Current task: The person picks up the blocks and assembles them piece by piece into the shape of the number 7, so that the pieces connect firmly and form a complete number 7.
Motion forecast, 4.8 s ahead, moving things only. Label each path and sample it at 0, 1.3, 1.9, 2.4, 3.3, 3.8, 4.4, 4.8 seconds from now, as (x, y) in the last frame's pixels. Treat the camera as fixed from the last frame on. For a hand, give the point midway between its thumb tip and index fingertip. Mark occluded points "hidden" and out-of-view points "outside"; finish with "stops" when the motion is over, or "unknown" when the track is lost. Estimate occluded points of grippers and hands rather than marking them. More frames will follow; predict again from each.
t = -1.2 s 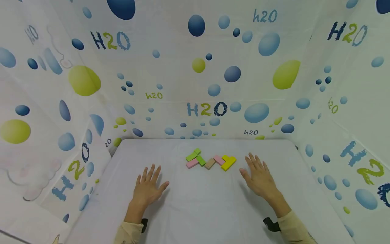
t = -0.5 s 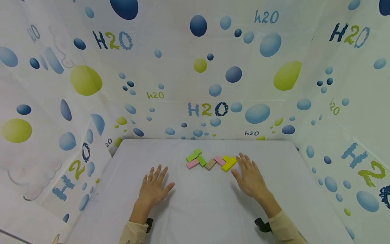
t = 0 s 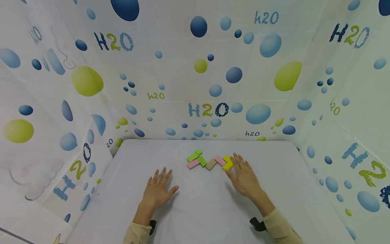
right hand: (224, 164) (214, 166) (210, 167) (207, 166) stops

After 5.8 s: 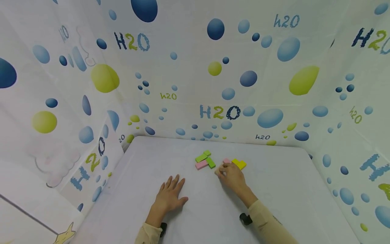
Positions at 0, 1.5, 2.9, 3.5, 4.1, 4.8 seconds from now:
natural wood block: (219, 170) (219, 179) (218, 185) (218, 189) (217, 192) (216, 196)
right hand: (214, 172) (214, 181) (214, 188) (214, 191) (214, 194) (212, 198)

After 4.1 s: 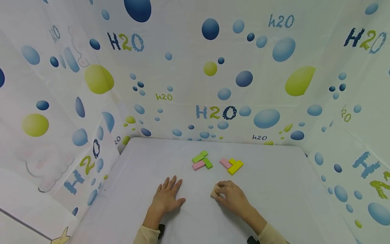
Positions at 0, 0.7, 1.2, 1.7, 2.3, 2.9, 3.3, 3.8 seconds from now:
natural wood block: (215, 192) (214, 196) (213, 198) stops
right hand: (211, 195) (210, 199) (209, 201) (209, 201) (209, 204) (209, 204) (210, 199) (214, 181)

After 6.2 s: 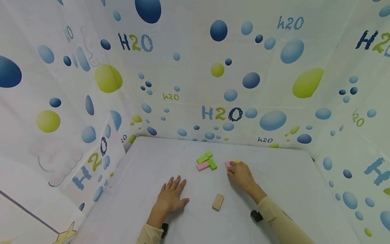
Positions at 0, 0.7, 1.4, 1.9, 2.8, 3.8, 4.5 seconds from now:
pink block: (229, 165) (229, 165) (228, 166) (228, 168) (228, 170) (227, 173) (227, 174)
right hand: (223, 169) (223, 170) (223, 171) (222, 173) (221, 176) (221, 178) (220, 179)

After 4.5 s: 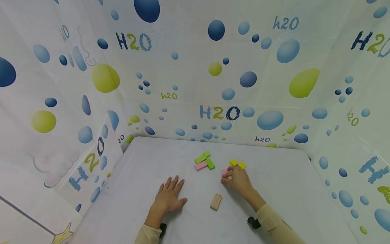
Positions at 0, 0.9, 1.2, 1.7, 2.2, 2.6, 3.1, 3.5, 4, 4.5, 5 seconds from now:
pink block: (225, 174) (224, 176) (224, 178) (223, 180) (222, 183) (222, 184) (222, 185) (221, 186) (220, 188) (220, 190) (219, 192)
right hand: (218, 179) (216, 182) (216, 183) (215, 185) (215, 188) (215, 190) (215, 191) (214, 192) (213, 193) (212, 195) (212, 197)

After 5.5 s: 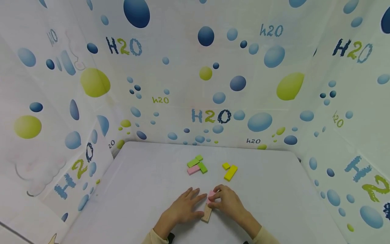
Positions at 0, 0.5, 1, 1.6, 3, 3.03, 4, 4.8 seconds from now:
pink block: (211, 197) (211, 199) (210, 201) (210, 203) stops
right hand: (204, 203) (204, 206) (203, 207) (203, 209) (208, 191) (208, 191) (201, 170) (197, 168)

